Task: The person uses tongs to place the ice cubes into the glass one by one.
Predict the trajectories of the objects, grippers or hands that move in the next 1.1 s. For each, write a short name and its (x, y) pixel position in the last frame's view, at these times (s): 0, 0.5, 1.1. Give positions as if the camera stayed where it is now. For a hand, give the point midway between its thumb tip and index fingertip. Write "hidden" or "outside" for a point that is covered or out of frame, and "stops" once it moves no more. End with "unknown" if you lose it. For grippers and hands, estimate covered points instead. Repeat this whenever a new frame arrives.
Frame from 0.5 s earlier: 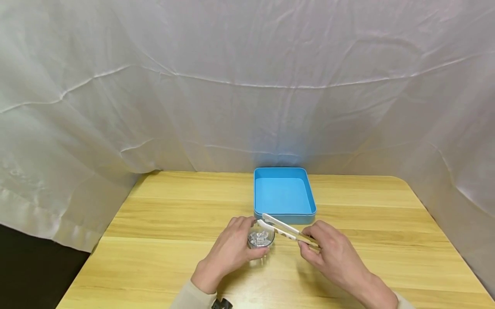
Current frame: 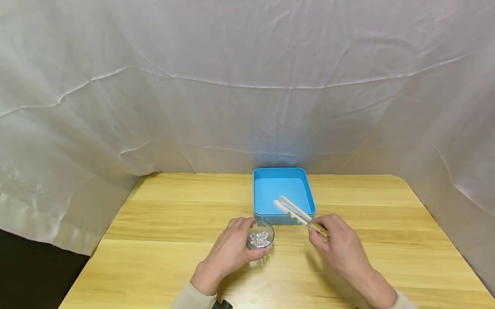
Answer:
white-tipped tongs with yellow handles: (304, 219) (352, 210) hidden
right hand: (315, 228) (359, 219) unknown

